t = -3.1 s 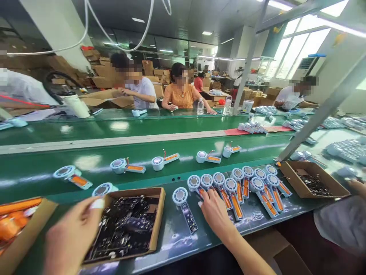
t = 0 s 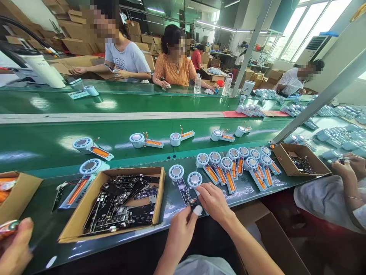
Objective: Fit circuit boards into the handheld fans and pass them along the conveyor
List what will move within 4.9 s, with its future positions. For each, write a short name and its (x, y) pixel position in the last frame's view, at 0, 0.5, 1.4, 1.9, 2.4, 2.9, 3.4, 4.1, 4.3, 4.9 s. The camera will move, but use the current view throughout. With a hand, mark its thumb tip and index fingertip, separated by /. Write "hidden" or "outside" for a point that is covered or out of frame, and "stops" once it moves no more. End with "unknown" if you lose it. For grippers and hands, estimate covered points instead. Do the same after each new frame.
light blue handheld fan with orange battery: (197, 186) (197, 187) (197, 189) (198, 190) (199, 197) stops
black circuit board: (193, 206) (180, 205) (190, 201) (192, 202) (190, 206) (183, 208) (184, 205) stops
left hand: (200, 207)/(197, 221) (183, 210)/(186, 215) (187, 207)/(193, 206) (186, 210)/(191, 201) (187, 209)/(195, 209) (185, 209)/(185, 205) (189, 202)/(192, 205) (186, 203)/(187, 197) (186, 206)/(189, 198) (184, 207)/(188, 196)
right hand: (202, 191)/(194, 191) (200, 192)/(194, 194) (196, 199)/(193, 204) (198, 201)/(197, 207) (198, 200)/(194, 205) (200, 196)/(196, 197) (196, 200)/(188, 203) (193, 196)/(195, 203) (194, 196)/(194, 202) (198, 200)/(188, 199)

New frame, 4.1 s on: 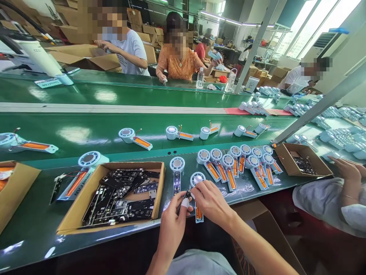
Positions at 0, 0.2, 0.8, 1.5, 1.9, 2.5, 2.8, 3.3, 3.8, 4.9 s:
light blue handheld fan with orange battery: (198, 192) (198, 192) (197, 194) (198, 196) (197, 194) (196, 197) (198, 196) (197, 200) (192, 194) (195, 198)
black circuit board: (184, 201) (184, 201) (183, 201) (182, 202) (186, 202) (185, 203) (191, 203) (203, 207) hidden (207, 208)
left hand: (186, 200)/(187, 193) (186, 202)/(188, 194) (184, 203)/(187, 193) (177, 213)/(191, 195) (183, 206)/(186, 196) (184, 203)/(191, 197) (187, 208)/(195, 197) (203, 199)/(203, 199) (191, 195)/(192, 191) (193, 194)/(197, 192)
right hand: (193, 193)/(195, 199) (194, 193)/(193, 199) (198, 196)/(188, 195) (198, 194)/(190, 192) (194, 196)/(189, 198) (191, 193)/(186, 197) (195, 194)/(191, 198) (202, 206)/(202, 201) unknown

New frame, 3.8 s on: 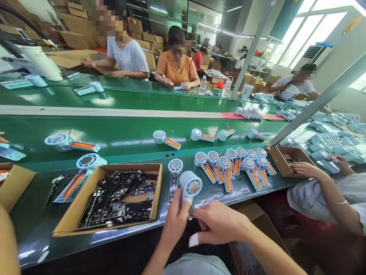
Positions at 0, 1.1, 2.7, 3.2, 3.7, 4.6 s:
light blue handheld fan with circuit board: (174, 176) (174, 176) (173, 172) (171, 170) (193, 124) (212, 127)
light blue handheld fan with orange battery: (189, 192) (192, 195) (191, 178) (181, 163) (199, 120) (217, 125)
black circuit board: hidden (203, 205) (196, 187) (184, 171) (200, 123) (219, 129)
left hand: (188, 196)/(189, 192) (190, 195)/(193, 193) (180, 181)/(181, 176) (165, 192)/(175, 183) (167, 203)/(171, 194) (146, 200)/(154, 193)

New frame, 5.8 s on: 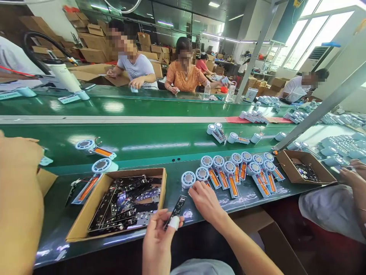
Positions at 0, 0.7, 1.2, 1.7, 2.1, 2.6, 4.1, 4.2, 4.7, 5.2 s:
light blue handheld fan with orange battery: (190, 185) (189, 195) (188, 200) (188, 199) (188, 199) (187, 200) stops
black circuit board: (176, 210) (174, 210) (173, 208) (168, 211) (169, 210) hidden (176, 215) stops
left hand: (177, 216)/(169, 211) (183, 211)/(178, 206) (184, 202)/(182, 210) (181, 203)/(181, 206) (183, 202)/(181, 208) unknown
right hand: (193, 192)/(190, 196) (192, 202)/(186, 204) (186, 208)/(181, 211) (188, 203)/(180, 203) (187, 207)/(181, 207) (187, 205)/(183, 209) (185, 203)/(179, 203) (183, 205)/(179, 200) (188, 210)/(180, 209) (189, 203)/(184, 206)

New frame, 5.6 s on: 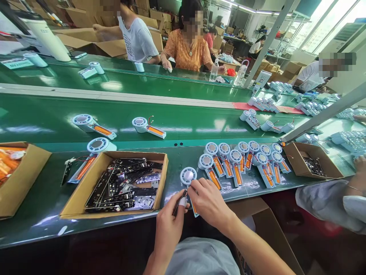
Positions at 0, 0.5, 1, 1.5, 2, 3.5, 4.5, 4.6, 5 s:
black circuit board: (180, 202) (179, 203) (180, 200) (181, 198) (181, 199) (180, 202) (204, 209) (206, 208) (206, 196)
left hand: (183, 200)/(185, 192) (183, 200)/(185, 192) (182, 199)/(187, 192) (179, 201)/(183, 187) (175, 208)/(190, 195) (181, 203)/(184, 192) (183, 198)/(186, 190) (191, 198)/(189, 191) (194, 194)/(188, 187)
right hand: (189, 194)/(191, 197) (189, 194)/(192, 196) (191, 189)/(184, 190) (205, 194)/(197, 186) (186, 189)/(187, 188) (190, 191)/(185, 194) (192, 194)/(191, 193) (193, 196)/(192, 195) (199, 196)/(199, 186)

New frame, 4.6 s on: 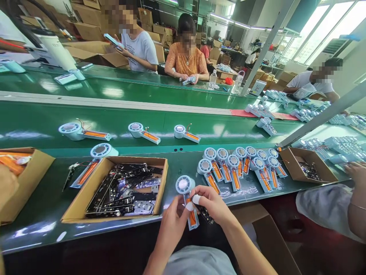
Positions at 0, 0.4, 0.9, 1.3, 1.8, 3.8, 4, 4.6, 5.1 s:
light blue handheld fan with orange battery: (188, 196) (189, 197) (185, 197) (190, 198) (189, 197) (185, 190) (186, 191) (188, 184) (184, 184)
black circuit board: (205, 212) (204, 200) (195, 219) (199, 215) (195, 208) (192, 203) (193, 205) (194, 196) (191, 202)
left hand: (190, 203)/(188, 196) (192, 198)/(187, 192) (185, 199)/(181, 192) (192, 207)/(184, 195) (188, 200)/(184, 193) (189, 191)/(184, 183) (190, 189)/(186, 186) (189, 188)/(183, 185) (188, 187)/(178, 185)
right hand: (192, 200)/(191, 200) (197, 200)/(197, 190) (188, 228)/(196, 229) (194, 202)/(198, 222) (195, 218)/(193, 202) (202, 218)/(194, 197) (206, 220)/(197, 198) (200, 208)/(195, 186) (195, 212)/(189, 187)

